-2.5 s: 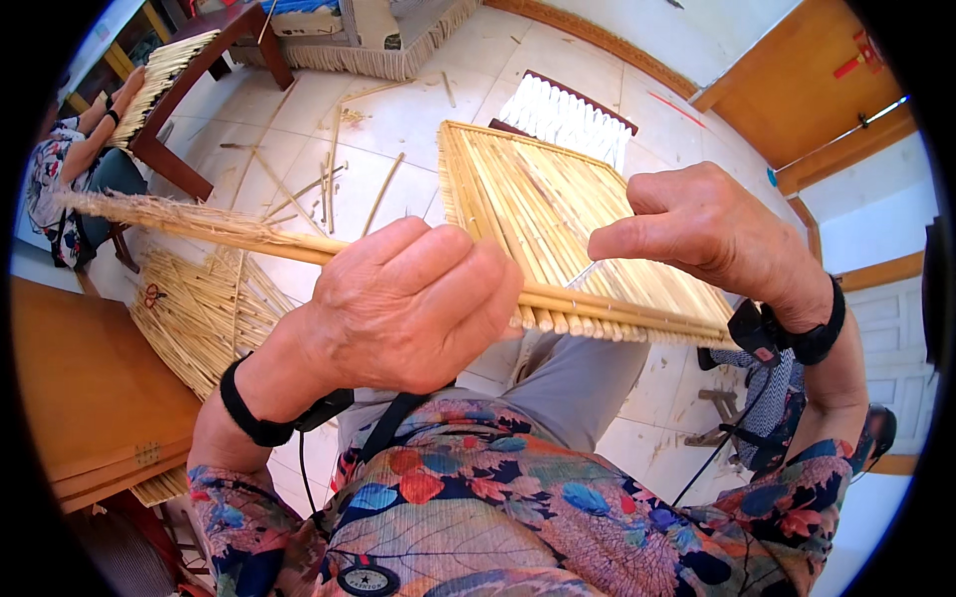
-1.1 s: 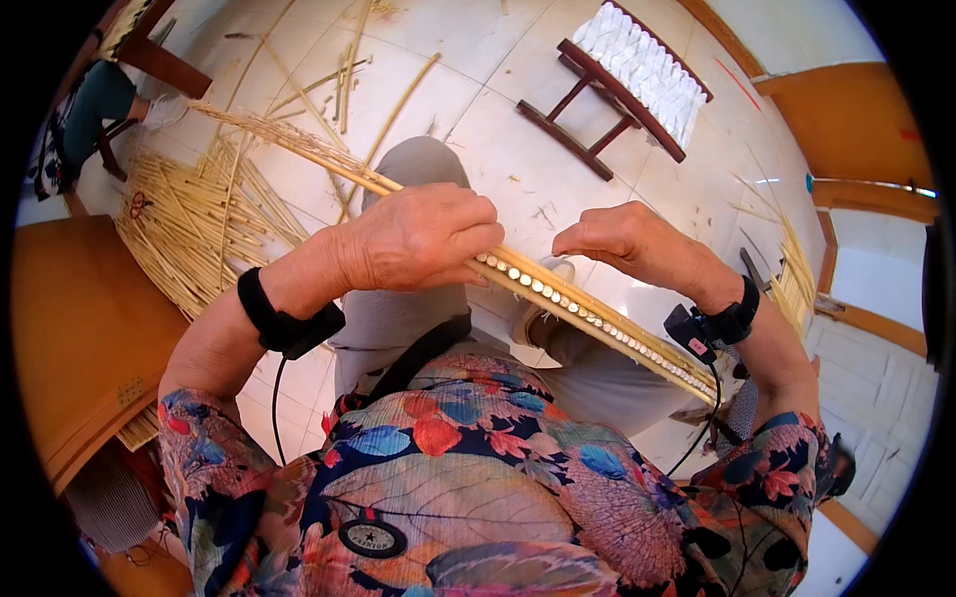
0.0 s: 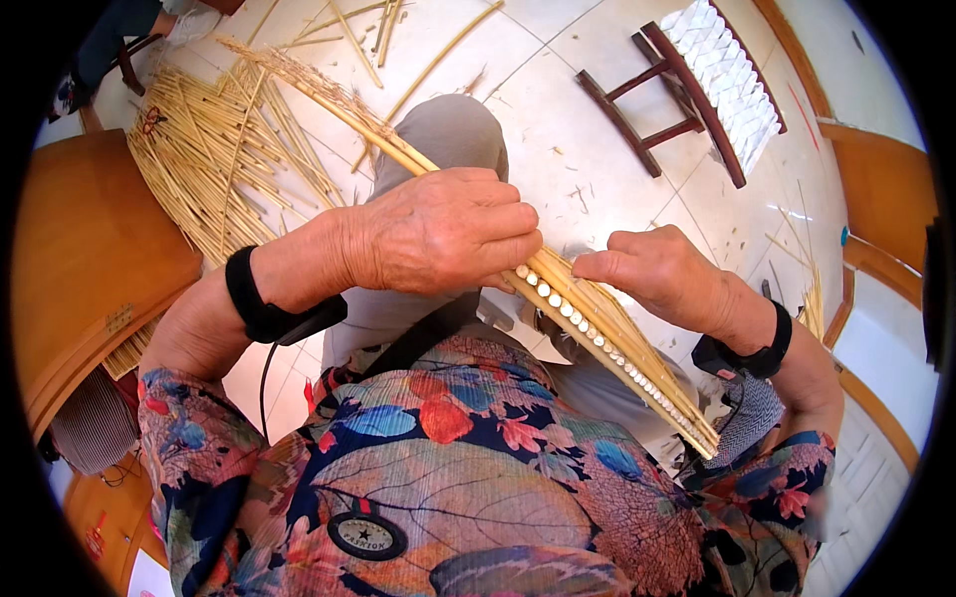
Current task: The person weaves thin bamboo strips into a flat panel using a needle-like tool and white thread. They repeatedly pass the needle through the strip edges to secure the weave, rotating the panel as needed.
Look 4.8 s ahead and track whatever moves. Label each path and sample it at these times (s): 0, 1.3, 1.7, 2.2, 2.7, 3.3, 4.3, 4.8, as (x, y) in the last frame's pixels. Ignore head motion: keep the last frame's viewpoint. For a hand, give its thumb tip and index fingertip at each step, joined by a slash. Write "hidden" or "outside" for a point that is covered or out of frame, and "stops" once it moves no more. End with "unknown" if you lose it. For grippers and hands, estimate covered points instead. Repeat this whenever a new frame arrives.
woven bamboo strip panel: (597, 321) (599, 311) (602, 318) (635, 306) (610, 288) (581, 298) (556, 290) (557, 282)
metal needle with white thread: hidden (580, 260) (595, 303) (638, 291) (558, 255) (542, 293) (554, 338) (550, 314)
left hand: (486, 279)/(521, 243) (486, 268)/(530, 223) (486, 301)/(530, 255) (506, 253)/(577, 230) (463, 239)/(520, 217) (443, 277)/(492, 255) (417, 323)/(464, 304) (422, 326)/(469, 300)
right hand: (608, 284)/(580, 272) (620, 277)/(601, 264) (639, 307)/(633, 296) (664, 307)/(657, 285) (726, 265)/(702, 242) (590, 287)/(573, 261) (591, 334)/(593, 329) (583, 316)/(584, 312)

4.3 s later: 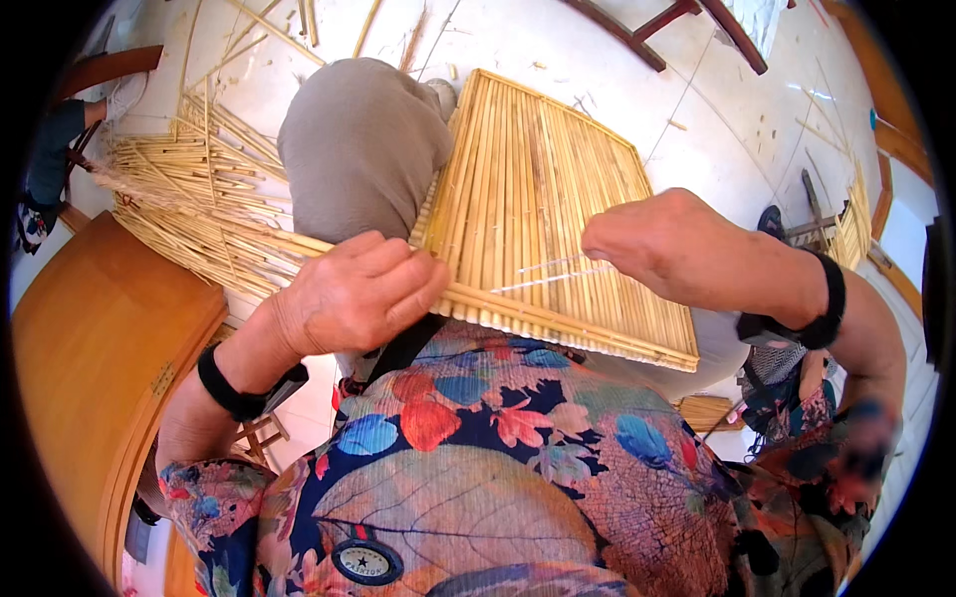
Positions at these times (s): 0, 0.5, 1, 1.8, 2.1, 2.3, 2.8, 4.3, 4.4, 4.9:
woven bamboo strip panel: (541, 221) (541, 212) (524, 214) (512, 214) (512, 214) (514, 213) (517, 205) (510, 202) stops
metal needle with white thread: (550, 278) (530, 254) (505, 298) (496, 310) (495, 309) (496, 313) (496, 311) (493, 264) (488, 266) hidden
left hand: (402, 300)/(440, 266) (406, 301)/(444, 261) (401, 332)/(428, 302) (395, 331)/(416, 319) (396, 334)/(416, 319) (395, 334)/(416, 317) (399, 328)/(425, 306) (412, 278)/(434, 236) (411, 278)/(432, 237) (408, 270)/(429, 244)
right hand: (590, 263)/(593, 256) (570, 247)/(574, 241) (572, 298)/(547, 282) (568, 326)/(533, 295) (564, 327)/(529, 292) (560, 327)/(532, 297) (573, 322)/(536, 297) (544, 257)/(526, 250) (539, 260)/(520, 253) (536, 265)/(500, 264)

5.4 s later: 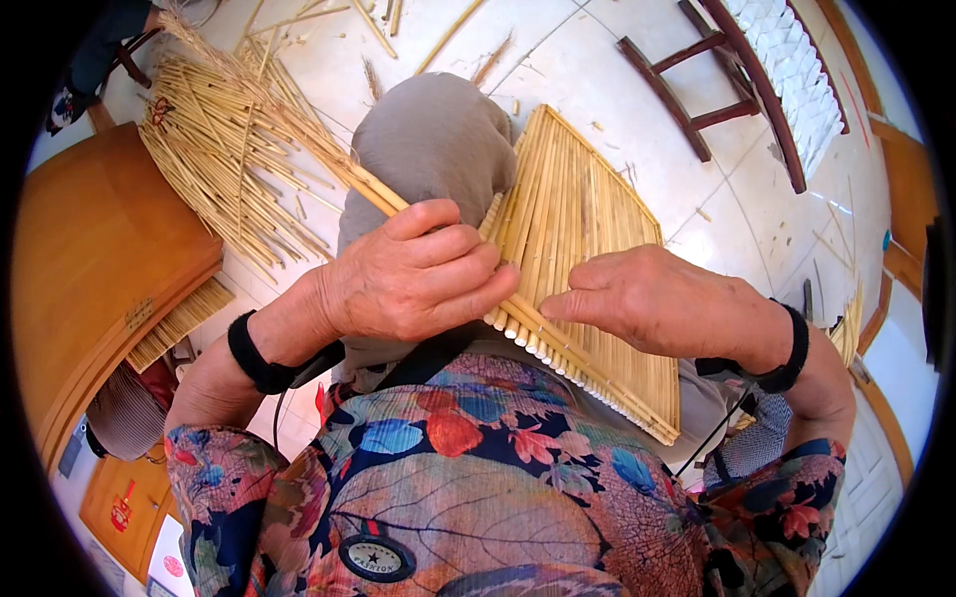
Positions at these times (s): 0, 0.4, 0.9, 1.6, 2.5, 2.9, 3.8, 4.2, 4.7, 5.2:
woven bamboo strip panel: (580, 261) (583, 260) (588, 257) (569, 252) (567, 249) (567, 247) (576, 254) (580, 254) (579, 252) (574, 259)
metal needle with white thread: hidden hidden (564, 291) (539, 338) (538, 344) (540, 342) (551, 324) (556, 318) (556, 314) hidden
left hand: (469, 289)/(503, 272) (471, 288)/(501, 274) (463, 308)/(485, 276) (430, 332)/(456, 303) (426, 331)/(457, 309) (428, 331)/(458, 309) (453, 311)/(486, 285) (460, 303)/(496, 280) (463, 301)/(506, 271) (466, 299)/(509, 267)
right hand: (597, 322)/(568, 315) (602, 322)/(563, 314) (609, 309)/(610, 294) (607, 360)/(570, 324) (602, 402)/(570, 334) (609, 397)/(575, 336) (619, 346)/(599, 323) (615, 337)/(595, 317) (604, 335)/(583, 316) (598, 325)/(574, 309)

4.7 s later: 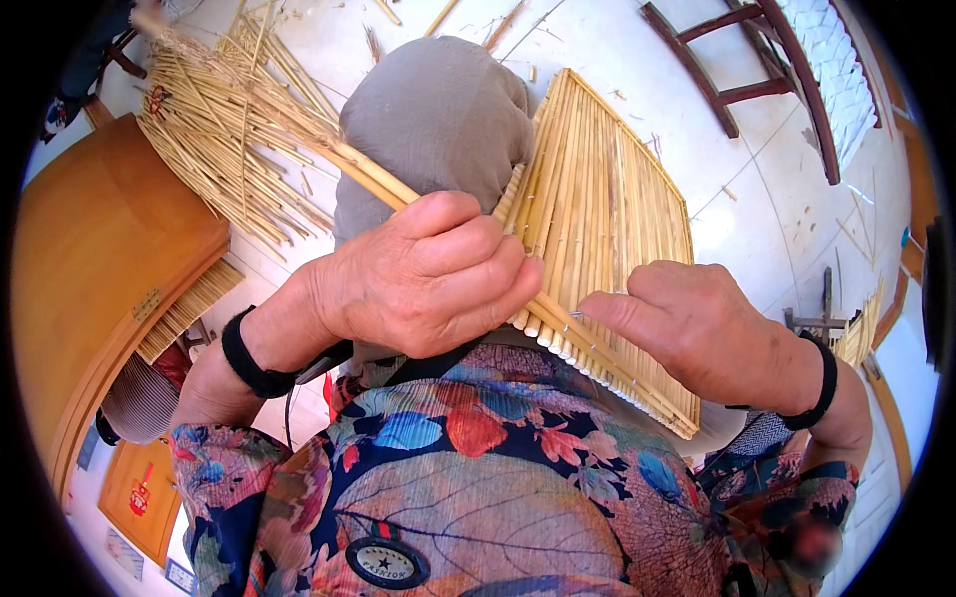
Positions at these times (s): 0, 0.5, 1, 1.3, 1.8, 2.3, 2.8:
woven bamboo strip panel: (605, 246) (599, 255) (597, 288) (638, 314) (622, 310) (617, 312) (628, 263)
metal needle with white thread: (577, 313) hidden hidden hidden (651, 247) (642, 252) (650, 265)
left hand: (473, 298)/(521, 267) (476, 294)/(524, 262) (503, 232)/(557, 206) (570, 188)/(621, 170) (557, 200)/(597, 179) (549, 210)/(593, 191) (525, 212)/(589, 192)
right hand: (627, 339)/(606, 318) (622, 327)/(597, 309) (635, 275)/(609, 251) (686, 252)/(664, 229) (678, 259)/(650, 239) (667, 261)/(650, 245) (720, 202)/(701, 190)

